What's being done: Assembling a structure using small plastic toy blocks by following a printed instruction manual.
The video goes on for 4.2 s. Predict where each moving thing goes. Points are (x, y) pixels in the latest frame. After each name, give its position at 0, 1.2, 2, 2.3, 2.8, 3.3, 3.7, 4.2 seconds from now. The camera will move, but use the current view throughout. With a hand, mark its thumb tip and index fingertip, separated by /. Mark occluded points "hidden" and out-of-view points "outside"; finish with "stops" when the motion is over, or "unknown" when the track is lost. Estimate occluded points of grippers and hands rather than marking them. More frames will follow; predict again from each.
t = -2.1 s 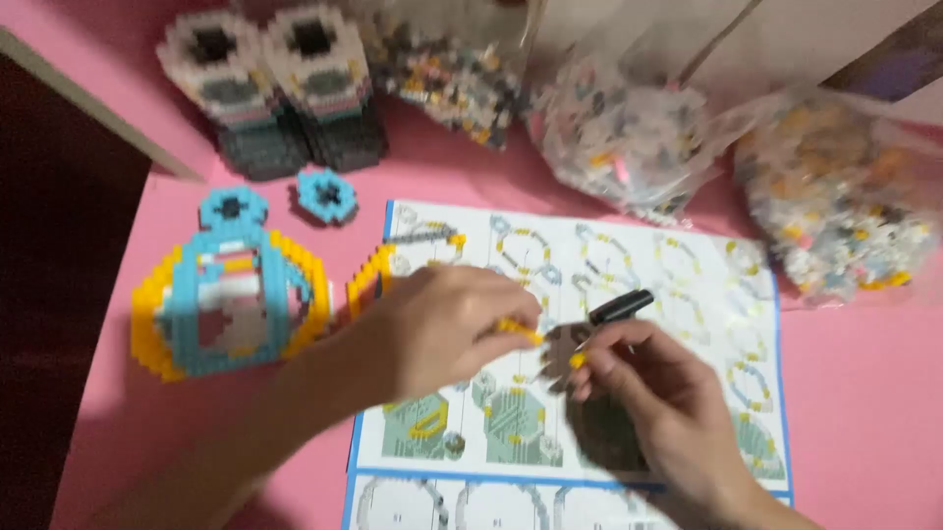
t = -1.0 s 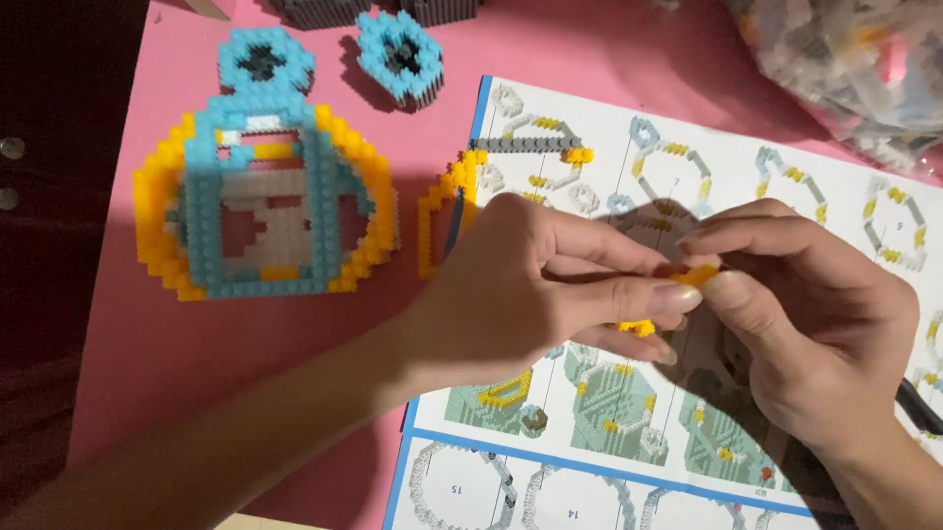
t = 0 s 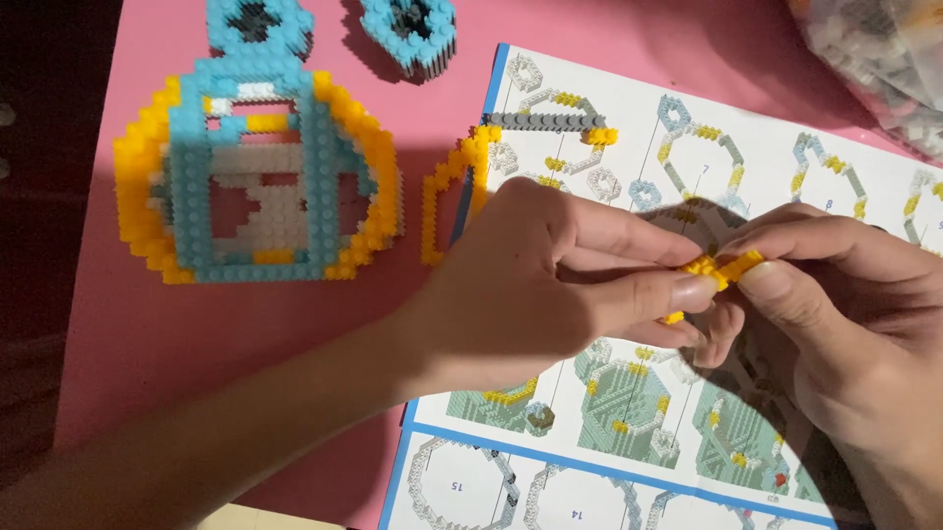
left hand: (711, 292)/(740, 283) (713, 314)/(713, 265) (697, 315)/(703, 277) (700, 314)/(705, 274) (702, 311)/(707, 275) (701, 312)/(713, 276) (699, 316)/(710, 278) (704, 321)/(714, 281)
right hand: (750, 269)/(737, 255) (772, 271)/(749, 263) (760, 264)/(729, 279) (756, 266)/(726, 275) (758, 265)/(727, 276) (757, 263)/(724, 278) (752, 265)/(722, 278) (766, 263)/(731, 289)

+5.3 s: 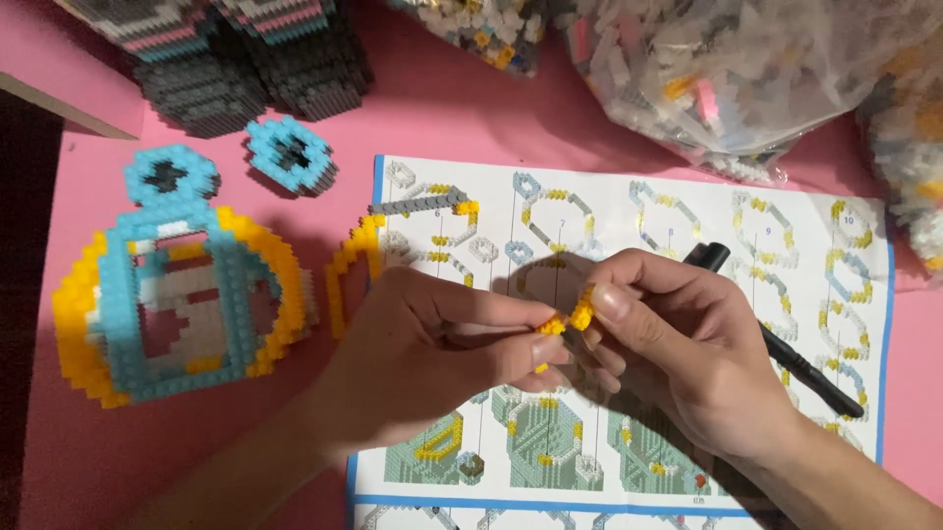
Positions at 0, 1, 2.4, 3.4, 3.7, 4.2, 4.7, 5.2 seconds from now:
long yellow block strip: (550, 330) (560, 322) (546, 370) (541, 369) (538, 372) (542, 371) (571, 317) (572, 325)
small yellow block: (584, 308) (613, 295) (578, 344) (572, 339) (572, 336) (574, 333) (589, 315) hidden
left hand: (543, 352)/(559, 323) (565, 339)/(586, 312) (540, 354)/(577, 358) (541, 351)/(572, 352) (546, 355)/(575, 352) (552, 348)/(580, 348) (556, 350)/(569, 319) (561, 332)/(567, 328)
right hand: (605, 294)/(594, 322) (624, 304)/(595, 285) (596, 343)/(569, 331) (581, 346)/(565, 348) (577, 344)/(562, 349) (576, 338)/(563, 345) (603, 320)/(556, 310) (859, 160)/(821, 168)

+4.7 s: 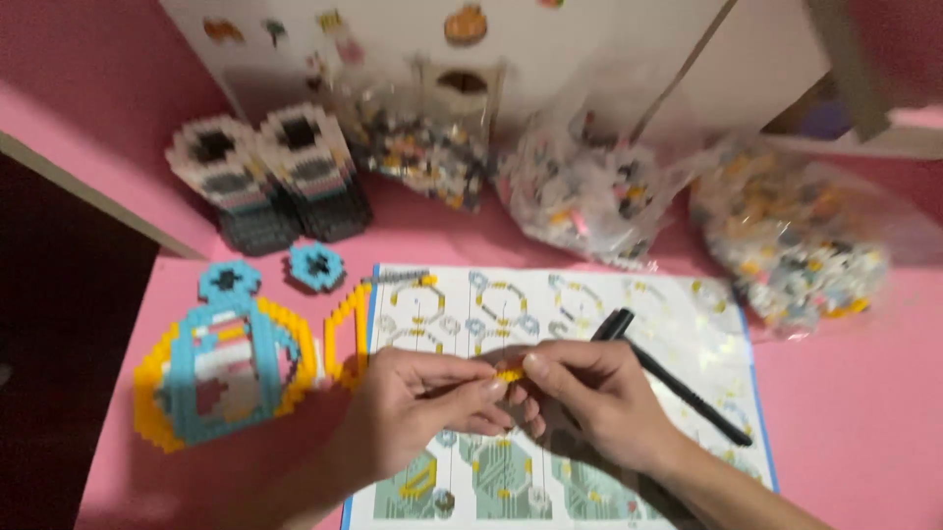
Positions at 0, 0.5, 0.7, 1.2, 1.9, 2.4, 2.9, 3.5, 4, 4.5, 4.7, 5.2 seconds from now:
long yellow block strip: (504, 377) (504, 382) (508, 374) (501, 367) (457, 359) (463, 360) (463, 370) (493, 374) stops
small yellow block: hidden hidden hidden hidden (627, 136) (534, 334) (533, 351) (524, 370) (512, 383) stops
left hand: (493, 399)/(506, 381) (495, 386)/(503, 386) (498, 379)/(504, 381) (490, 370)/(500, 369) (463, 344)/(492, 337) (466, 338)/(499, 351) (467, 358)/(494, 354) (479, 379)/(502, 367) (475, 381)/(497, 375) stops
right hand: (522, 375)/(494, 373) (617, 267)/(609, 271) (630, 176)/(613, 192) (659, 179)/(603, 182) (640, 171)/(633, 163) (544, 346)/(533, 344) (535, 367)/(529, 349) (533, 375)/(517, 362) (527, 384)/(514, 376) stops

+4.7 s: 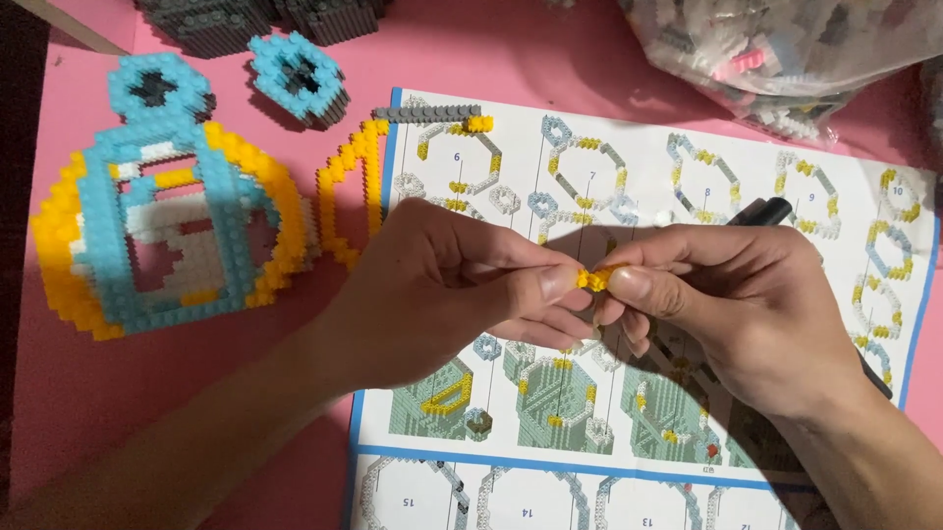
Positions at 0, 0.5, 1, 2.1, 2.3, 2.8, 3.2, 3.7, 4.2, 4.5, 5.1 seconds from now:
long yellow block strip: (582, 278) (580, 275) (579, 282) (575, 272) (571, 267) (539, 279) (572, 281) (597, 291) (619, 296) (603, 297) (566, 304)
left hand: (560, 283)/(585, 275) (560, 283)/(586, 274) (554, 286)/(584, 274) (555, 276)/(586, 267) (558, 283)/(584, 271) (573, 300)/(590, 286) (580, 298)/(594, 284) (587, 322)/(583, 285) (576, 306)/(566, 300) (577, 305)/(555, 299) (567, 304)/(569, 295)
right hand: (619, 284)/(600, 280) (622, 288)/(603, 275) (619, 289)/(603, 277) (604, 271)/(598, 273) (602, 271)/(598, 270) (605, 286)/(602, 270) (631, 300)/(614, 256) (696, 250)/(684, 270) (701, 256)/(679, 280) (688, 266)/(655, 265) (640, 278)/(609, 263)

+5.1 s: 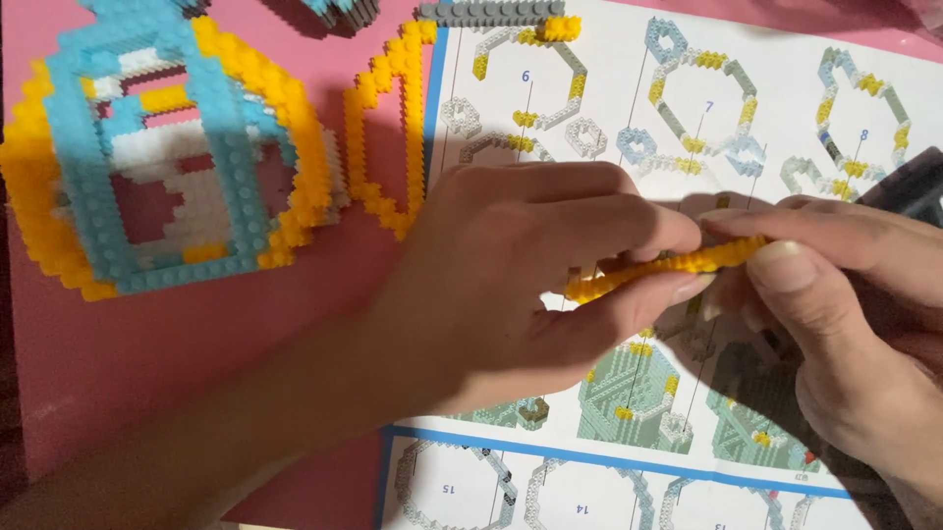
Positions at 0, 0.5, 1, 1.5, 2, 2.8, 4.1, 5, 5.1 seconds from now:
long yellow block strip: (667, 265) (665, 262) (751, 233) (778, 243) (714, 242) (683, 258) (674, 259) (691, 261) (693, 253)
left hand: (691, 267)/(695, 255) (697, 259)/(683, 261) (677, 202)/(669, 191) (682, 221)/(685, 200) (697, 270)/(718, 229) (707, 265)/(688, 245) (713, 266)/(702, 223) (727, 278)/(714, 246) (720, 277)/(705, 245)
right hand: (772, 235)/(717, 213) (777, 238)/(756, 227) (787, 232)/(768, 220) (576, 240)/(584, 228) (748, 274)/(717, 244) unknown

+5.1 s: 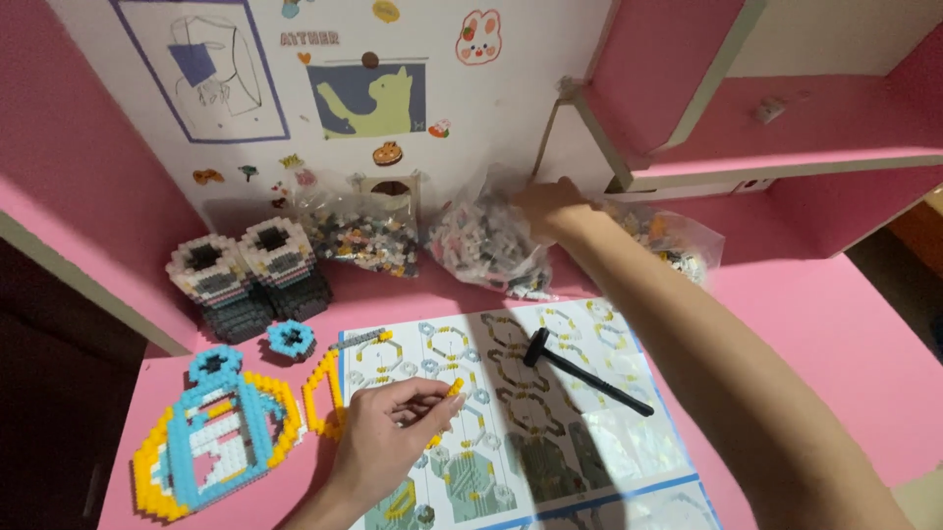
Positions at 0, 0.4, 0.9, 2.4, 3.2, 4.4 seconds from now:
left hand: (458, 407)/(454, 400) (458, 404)/(455, 398) (459, 403)/(457, 399) (460, 406)/(458, 395) (460, 407)/(458, 394) (450, 391)/(455, 372)
right hand: (547, 221)/(508, 204) (548, 233)/(503, 193) (556, 207)/(549, 211) (529, 214)/(518, 194) (558, 230)/(542, 231) (540, 229)/(532, 238)

